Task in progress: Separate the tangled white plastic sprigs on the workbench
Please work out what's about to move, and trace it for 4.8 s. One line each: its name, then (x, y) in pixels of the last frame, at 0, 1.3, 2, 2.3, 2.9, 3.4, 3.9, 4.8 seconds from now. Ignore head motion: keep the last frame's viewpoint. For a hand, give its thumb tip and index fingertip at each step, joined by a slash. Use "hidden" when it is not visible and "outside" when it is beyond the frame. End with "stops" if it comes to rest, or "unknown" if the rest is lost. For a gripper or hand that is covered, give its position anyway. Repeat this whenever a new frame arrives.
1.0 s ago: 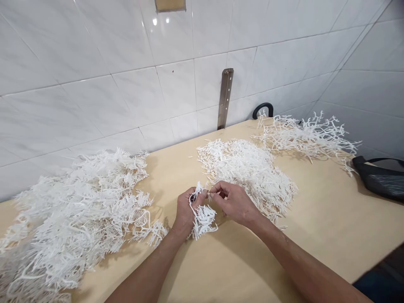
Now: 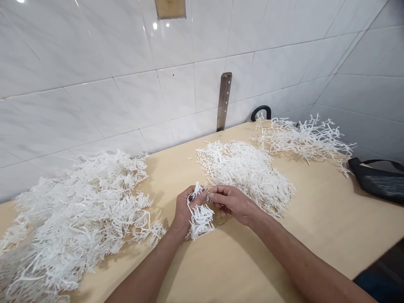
white branched plastic sprig: (200, 215) (205, 218) (204, 217) (210, 222) (195, 213) (199, 213) (205, 219) (195, 212)
left hand: (209, 193)/(206, 194) (211, 196)/(206, 199) (209, 195)/(203, 202) (207, 197)/(202, 205) (205, 189)/(200, 197) (209, 191)/(202, 199) (208, 195)/(206, 200) (207, 190)/(203, 196)
right hand: (208, 195)/(210, 200) (211, 199)/(209, 201) (211, 202)/(211, 204) (214, 198)/(215, 199) (219, 189)/(218, 191) (210, 196)/(210, 201) (213, 198)/(209, 201) (232, 175)/(231, 175)

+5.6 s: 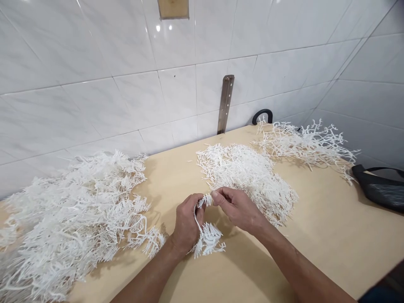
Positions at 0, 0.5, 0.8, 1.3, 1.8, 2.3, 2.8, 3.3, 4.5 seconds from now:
white branched plastic sprig: (207, 231) (210, 235) (204, 235) (214, 235) (217, 237) (218, 241) (213, 242) (213, 247) (211, 245)
left hand: (203, 208)/(209, 202) (203, 211)/(212, 193) (218, 215)/(214, 191) (201, 215)/(211, 189) (206, 197)/(206, 204) (207, 200)/(204, 207) (207, 199)/(202, 208) (211, 206)/(206, 208) (213, 201)/(204, 210)
right hand: (214, 194)/(217, 206) (211, 198)/(214, 206) (215, 194)/(217, 201) (218, 194)/(220, 200) (212, 198)/(213, 203) (215, 199)/(215, 204) (212, 202)/(213, 207) (213, 205)/(215, 209) (216, 199)/(212, 203)

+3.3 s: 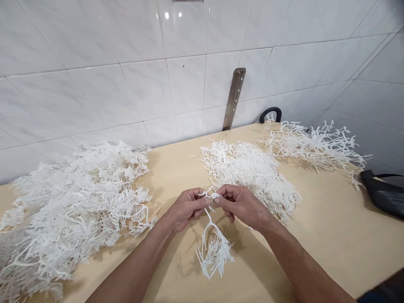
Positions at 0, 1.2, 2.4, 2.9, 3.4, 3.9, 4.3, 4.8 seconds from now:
left hand: (214, 201)/(208, 202) (216, 196)/(206, 204) (216, 197)/(210, 204) (215, 199)/(208, 203) (217, 199)/(207, 208) (214, 196)/(207, 205) stops
right hand: (215, 200)/(216, 204) (219, 195)/(214, 198) (217, 196)/(214, 199) (215, 198)/(212, 200) (219, 197)/(214, 202) (238, 181)/(238, 182) (218, 192)/(215, 192) (215, 193)/(213, 195)

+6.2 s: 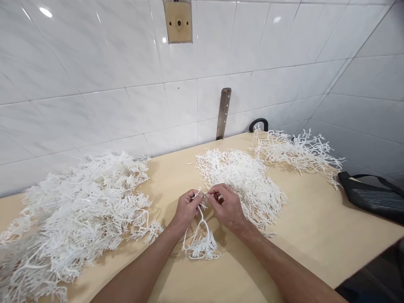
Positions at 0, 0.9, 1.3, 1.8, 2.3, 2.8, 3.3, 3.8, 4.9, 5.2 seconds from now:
right hand: (209, 195)/(210, 197) (211, 196)/(209, 200) (211, 196)/(209, 197) (211, 197)/(207, 198) (212, 198)/(209, 200) (210, 195)/(208, 199) (234, 179)/(236, 177) (208, 196)/(205, 198) (223, 185)/(222, 188) (237, 176)/(240, 179)

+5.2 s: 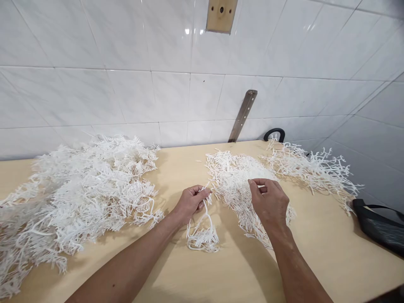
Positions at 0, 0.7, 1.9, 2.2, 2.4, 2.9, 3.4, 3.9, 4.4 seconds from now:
right hand: (252, 180)/(253, 184) (214, 196)/(213, 197) (247, 184)/(249, 184) (212, 197)/(210, 197) (211, 196)/(210, 200) (211, 197)/(211, 201) (210, 198)/(211, 202) (212, 202)/(212, 205) (224, 194)/(224, 195)

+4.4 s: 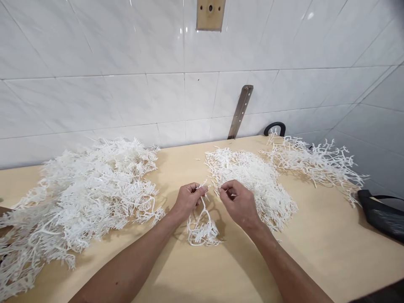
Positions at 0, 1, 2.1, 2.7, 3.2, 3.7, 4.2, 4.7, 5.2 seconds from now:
white branched plastic sprig: (203, 222) (204, 226) (203, 205) (211, 200) (214, 195) (210, 191) (219, 202) (213, 205) (211, 206)
left hand: (209, 187)/(203, 196) (209, 189)/(205, 197) (191, 174)/(194, 183) (200, 183)/(199, 176) (209, 189)/(207, 197) (192, 176)/(197, 185) (197, 192)/(202, 187) (196, 198)/(206, 179) (200, 199)/(218, 197)
right hand: (221, 190)/(222, 192) (210, 197)/(210, 202) (208, 202)/(209, 206) (216, 188)/(220, 197) (219, 187)/(223, 194) (223, 185)/(229, 193) (217, 190)/(217, 199) (216, 196)/(218, 204) (214, 193)/(214, 201)

